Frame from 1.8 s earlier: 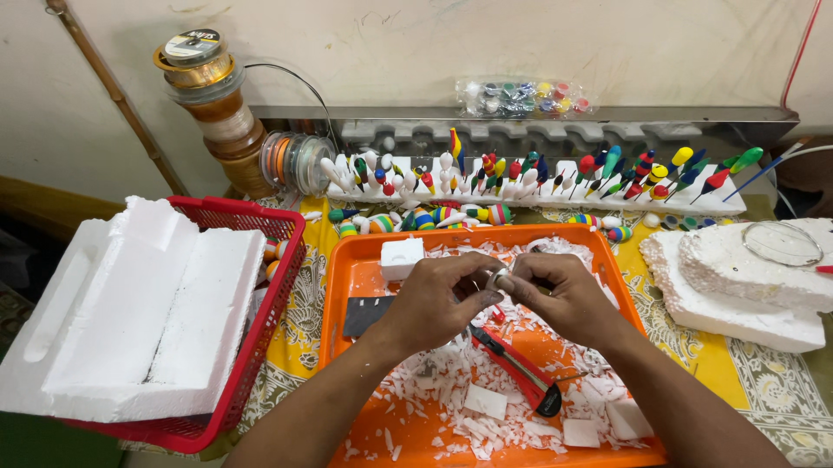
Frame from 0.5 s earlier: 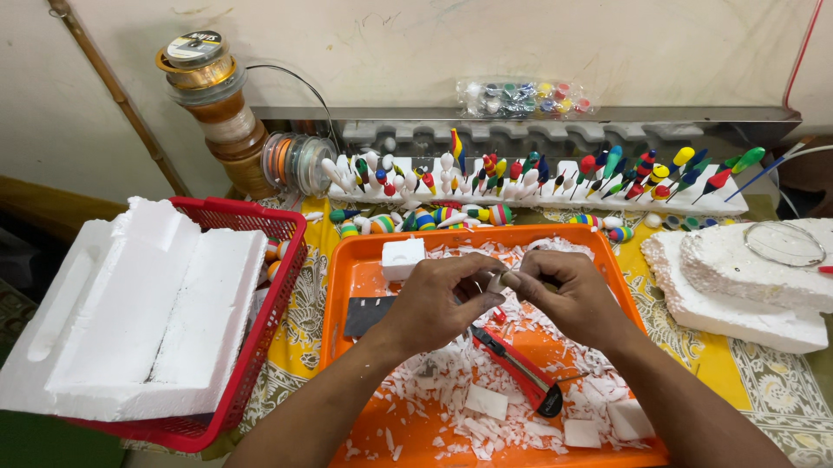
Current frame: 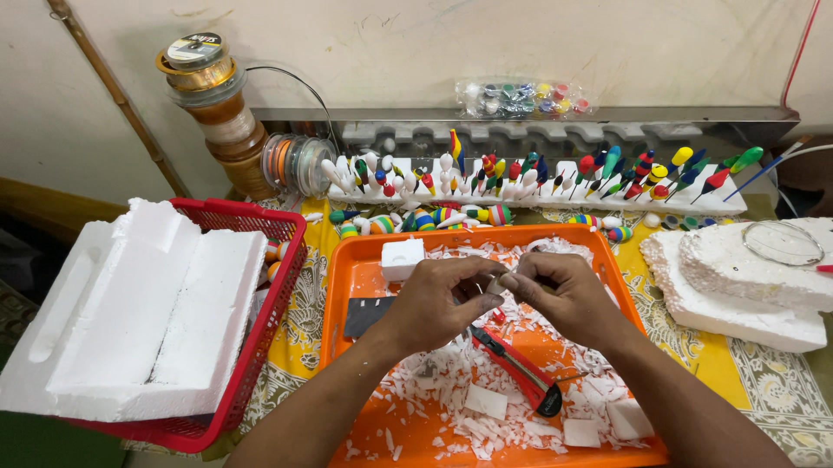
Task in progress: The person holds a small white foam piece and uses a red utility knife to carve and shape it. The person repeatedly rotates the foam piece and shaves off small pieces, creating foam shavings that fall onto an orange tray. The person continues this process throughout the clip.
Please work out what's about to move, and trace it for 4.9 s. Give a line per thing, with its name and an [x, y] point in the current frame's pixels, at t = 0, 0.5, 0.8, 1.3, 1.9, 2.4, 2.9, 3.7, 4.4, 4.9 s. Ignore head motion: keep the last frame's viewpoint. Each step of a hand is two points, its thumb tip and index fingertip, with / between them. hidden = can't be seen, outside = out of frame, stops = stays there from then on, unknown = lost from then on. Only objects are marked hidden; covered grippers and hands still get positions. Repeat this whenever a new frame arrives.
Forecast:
left hand: [498, 298]/[507, 273] [500, 296]/[509, 271] [496, 293]/[503, 270] [496, 288]/[508, 270] [488, 289]/[508, 269] [489, 288]/[510, 271] [486, 283]/[509, 262] [488, 289]/[507, 271] [493, 295]/[507, 277] [493, 298]/[507, 280]

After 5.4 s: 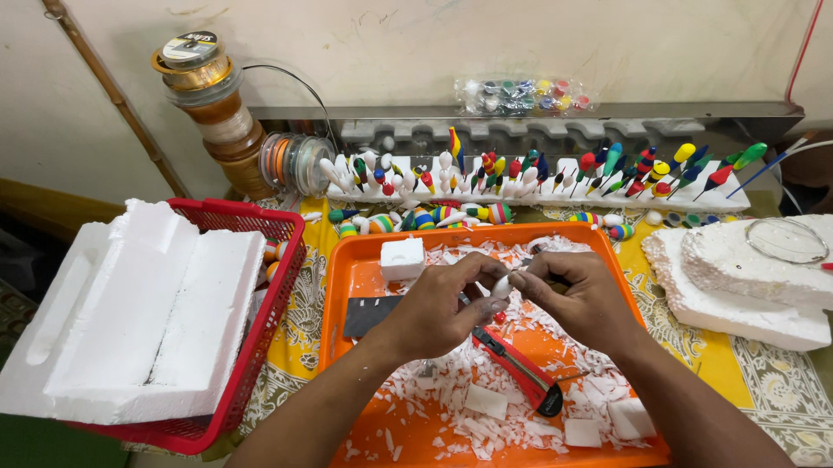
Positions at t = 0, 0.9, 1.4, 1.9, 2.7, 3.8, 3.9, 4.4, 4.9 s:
right hand: [512, 274]/[521, 297] [499, 294]/[518, 315] [506, 280]/[518, 304] [509, 277]/[522, 301] [497, 292]/[510, 311] [503, 283]/[517, 307] [498, 291]/[513, 314] [497, 293]/[522, 314] [494, 296]/[508, 319]

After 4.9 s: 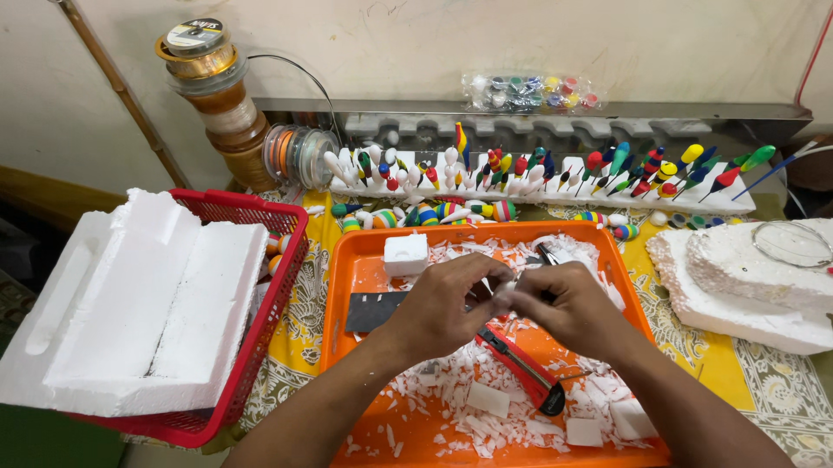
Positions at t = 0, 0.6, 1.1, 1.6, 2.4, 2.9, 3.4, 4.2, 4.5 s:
right hand: [500, 294]/[514, 318] [502, 293]/[518, 312] [502, 289]/[518, 314] [501, 294]/[518, 315] [500, 296]/[513, 315] [497, 290]/[519, 308] [504, 285]/[520, 298] [517, 288]/[540, 301] [510, 285]/[532, 300]

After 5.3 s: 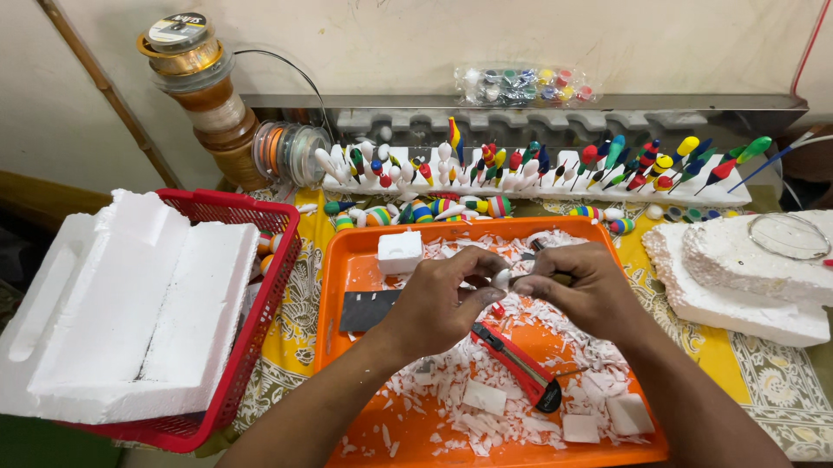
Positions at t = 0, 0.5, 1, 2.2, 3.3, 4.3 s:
small olive-brown sandpaper piece: [519, 279] [515, 277] [530, 259] [517, 275] stops
right hand: [517, 279]/[534, 296] [504, 283]/[528, 298] [536, 263]/[550, 285] [508, 274]/[529, 290] [524, 278]/[543, 291] [519, 277]/[533, 290]

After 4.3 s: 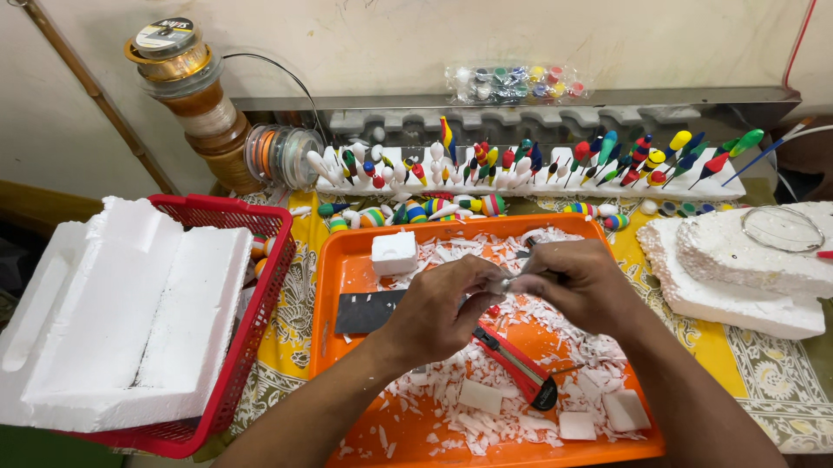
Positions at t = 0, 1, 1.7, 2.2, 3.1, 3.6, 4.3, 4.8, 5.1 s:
white foam float on a thin stick: [502, 283] [471, 254] [469, 258] [463, 240] [481, 245] [483, 247] [489, 271] [485, 272] [470, 258]
small olive-brown sandpaper piece: [512, 279] [526, 223] [521, 225] [495, 244] [503, 236] [506, 230] [502, 243] stops
left hand: [494, 294]/[499, 277] [466, 264]/[485, 240] [476, 275]/[476, 245] [467, 252]/[450, 236] [453, 242]/[452, 250] [454, 250]/[454, 248] [478, 279]/[492, 269] [483, 277]/[490, 262] [467, 268]/[474, 248]
right hand: [510, 276]/[525, 289] [534, 225]/[530, 238] [529, 231]/[520, 236] [507, 250]/[489, 272] [513, 243]/[511, 267] [513, 247]/[508, 259] [511, 252]/[509, 270] [509, 257]/[509, 270] [521, 237]/[499, 244]

